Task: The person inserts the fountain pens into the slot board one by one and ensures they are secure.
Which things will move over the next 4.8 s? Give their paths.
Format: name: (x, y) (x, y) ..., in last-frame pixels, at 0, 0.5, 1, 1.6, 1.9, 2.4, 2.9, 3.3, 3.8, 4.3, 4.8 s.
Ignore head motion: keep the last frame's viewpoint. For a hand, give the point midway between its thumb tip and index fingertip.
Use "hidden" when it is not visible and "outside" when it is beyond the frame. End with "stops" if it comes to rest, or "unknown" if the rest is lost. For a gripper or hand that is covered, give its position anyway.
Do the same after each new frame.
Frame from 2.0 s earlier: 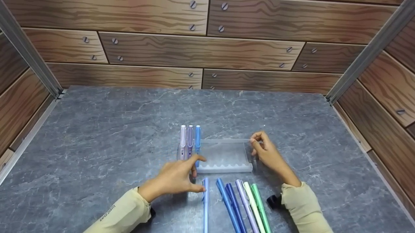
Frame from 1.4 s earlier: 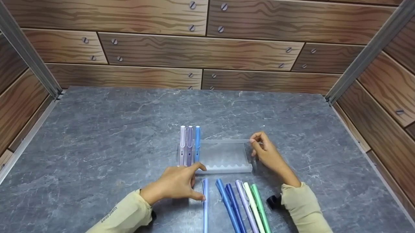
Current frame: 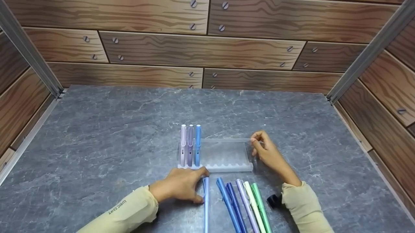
periwinkle blue fountain pen: (206, 206) (206, 206) (205, 204) (207, 196) (211, 193) (213, 180) (210, 166) (210, 157) (209, 151) (207, 147) (207, 146)
left hand: (212, 190) (212, 190) (212, 188) (217, 180) (218, 175) (220, 164) (217, 153) (216, 146) (215, 141) stops

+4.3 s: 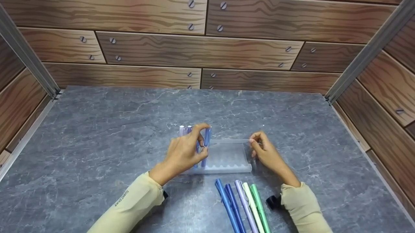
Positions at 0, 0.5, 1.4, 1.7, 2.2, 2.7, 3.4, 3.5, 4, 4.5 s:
left hand: (214, 140) (214, 140) (213, 142) (213, 143) (212, 142) (216, 145) (227, 165) (227, 168) (227, 183) (227, 189)

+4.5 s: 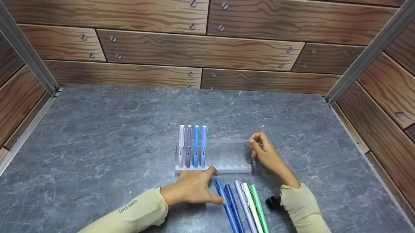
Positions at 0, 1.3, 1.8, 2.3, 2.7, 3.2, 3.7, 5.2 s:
steel blue fountain pen: (228, 207) (227, 206) (225, 206) (220, 204) (218, 203) (218, 201) (219, 191) (216, 155)
left hand: (227, 189) (225, 192) (224, 191) (225, 189) (224, 186) (224, 182) (226, 174) (221, 147)

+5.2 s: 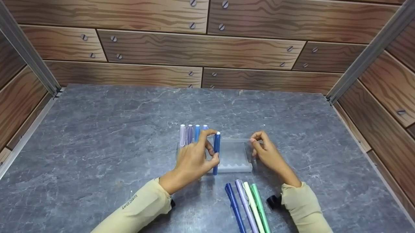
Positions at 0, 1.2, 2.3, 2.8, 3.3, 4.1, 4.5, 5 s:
steel blue fountain pen: (217, 154) (213, 149) (214, 149) (213, 147) stops
left hand: (222, 146) (219, 142) (220, 142) (220, 140) (224, 146) (234, 164) (237, 174) (238, 187)

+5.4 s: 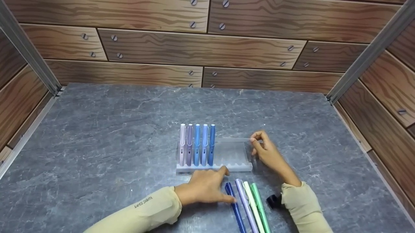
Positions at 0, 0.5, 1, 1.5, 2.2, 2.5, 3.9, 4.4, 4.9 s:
navy blue fountain pen: (237, 210) (237, 210) (236, 209) (236, 209) (228, 204) (225, 201) (224, 183) (225, 169) (226, 158)
left hand: (237, 189) (235, 195) (235, 195) (233, 195) (233, 189) (231, 185) (232, 166) (231, 155) (232, 147)

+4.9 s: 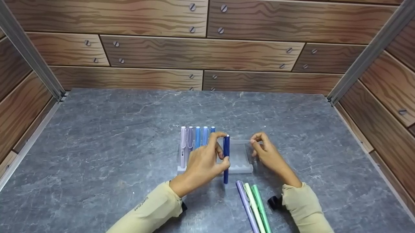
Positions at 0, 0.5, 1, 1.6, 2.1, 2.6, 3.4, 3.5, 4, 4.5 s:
navy blue fountain pen: (226, 160) (224, 152) (223, 148) (221, 149) (221, 151) (221, 151) (220, 148) stops
left hand: (232, 149) (229, 145) (228, 142) (228, 142) (229, 145) (229, 143) (228, 141) (229, 142) (240, 156) (246, 168)

